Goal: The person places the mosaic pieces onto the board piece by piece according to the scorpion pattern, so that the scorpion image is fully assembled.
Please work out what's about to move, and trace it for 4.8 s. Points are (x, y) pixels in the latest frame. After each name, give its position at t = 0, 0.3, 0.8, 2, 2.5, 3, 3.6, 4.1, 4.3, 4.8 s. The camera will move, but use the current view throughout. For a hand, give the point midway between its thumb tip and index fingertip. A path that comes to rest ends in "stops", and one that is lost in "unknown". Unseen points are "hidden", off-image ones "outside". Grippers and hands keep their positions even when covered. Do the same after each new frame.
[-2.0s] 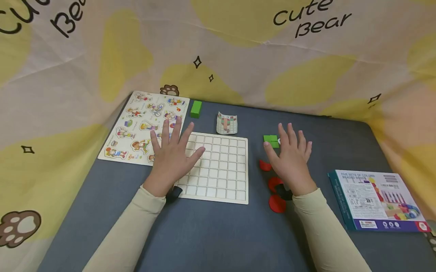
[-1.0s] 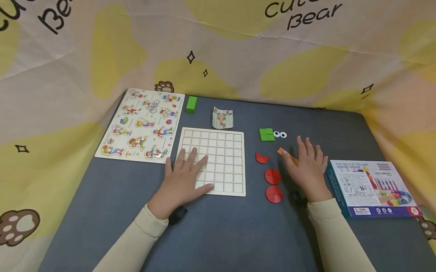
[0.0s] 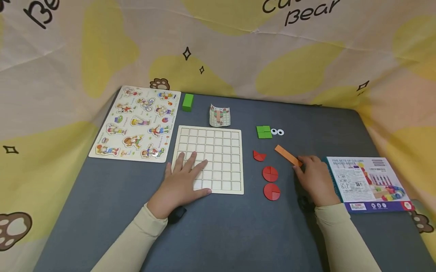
orange square tile: (298, 163) (297, 163) (295, 159) (210, 140) stops
orange square tile: (279, 149) (279, 149) (279, 149) (279, 149) (279, 149) (279, 149) (279, 149) (279, 149) (280, 148) (217, 150)
right hand: (294, 163) (295, 166) (292, 162) (209, 143) (209, 143) (225, 134) (275, 149) (277, 151) (277, 150) (217, 149)

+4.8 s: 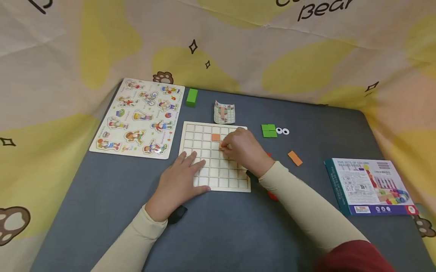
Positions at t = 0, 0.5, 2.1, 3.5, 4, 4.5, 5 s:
green square tile: (272, 127) (272, 127) (271, 122) (223, 144) stops
green square tile: (265, 128) (265, 128) (265, 128) (265, 128) (265, 128) (262, 123) (243, 130)
right hand: (221, 147) (212, 148) (270, 122) (224, 147) (227, 145) (263, 126) unknown

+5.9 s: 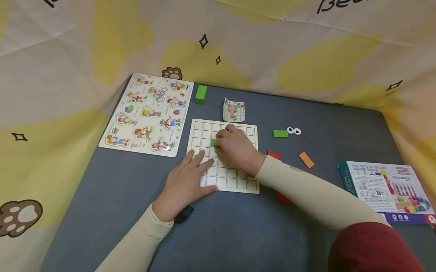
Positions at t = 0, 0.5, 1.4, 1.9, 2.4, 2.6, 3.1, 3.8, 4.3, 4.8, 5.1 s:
green square tile: (277, 134) (277, 134) (270, 133) (261, 130) (240, 138) stops
right hand: (214, 147) (216, 148) (269, 138) (260, 133) (239, 142) (239, 141) (241, 142) (242, 142) stops

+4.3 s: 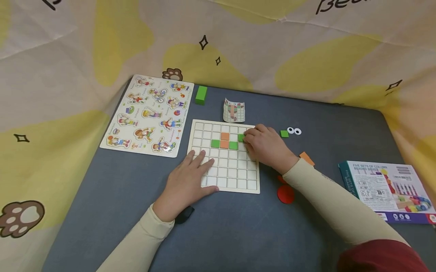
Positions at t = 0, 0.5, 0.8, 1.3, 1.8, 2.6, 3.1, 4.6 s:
green square tile: (284, 134) (284, 134) (284, 134) (280, 134) (265, 131) (206, 133) stops
round eye piece: (298, 131) (298, 131) (298, 131) (298, 131) (298, 131) (298, 131) (298, 131) (285, 127)
right hand: (243, 143) (242, 141) (245, 140) (278, 136) (262, 131) (206, 136) (205, 138) (283, 130)

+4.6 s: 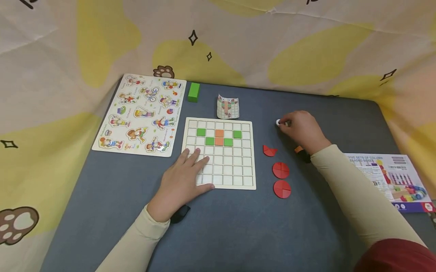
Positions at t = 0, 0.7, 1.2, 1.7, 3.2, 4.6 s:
round eye piece: (279, 122) (226, 125) stops
round eye piece: (284, 124) (284, 124) (284, 124) (280, 123) (211, 124) (211, 125)
right hand: (277, 125) (226, 129) (236, 120) (281, 126) (210, 126) (219, 126)

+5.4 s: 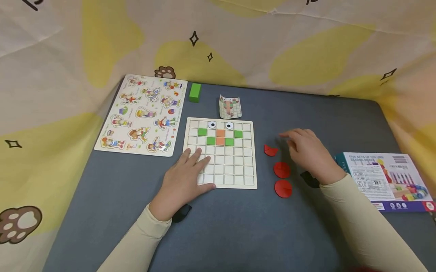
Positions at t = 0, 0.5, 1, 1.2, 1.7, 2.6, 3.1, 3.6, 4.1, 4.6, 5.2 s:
orange square tile: (299, 149) (299, 149) (299, 149) (299, 149) (296, 146) (219, 150) stops
red quarter-circle tile: (277, 166) (277, 166) (277, 166) (277, 166) (277, 166) (277, 166) (277, 166) (277, 166) (277, 166) (262, 165) (256, 152)
right hand: (282, 140) (284, 153) (301, 156) (300, 156) (295, 152) (220, 151) (219, 152) (270, 140) (278, 172) (262, 169) (254, 154)

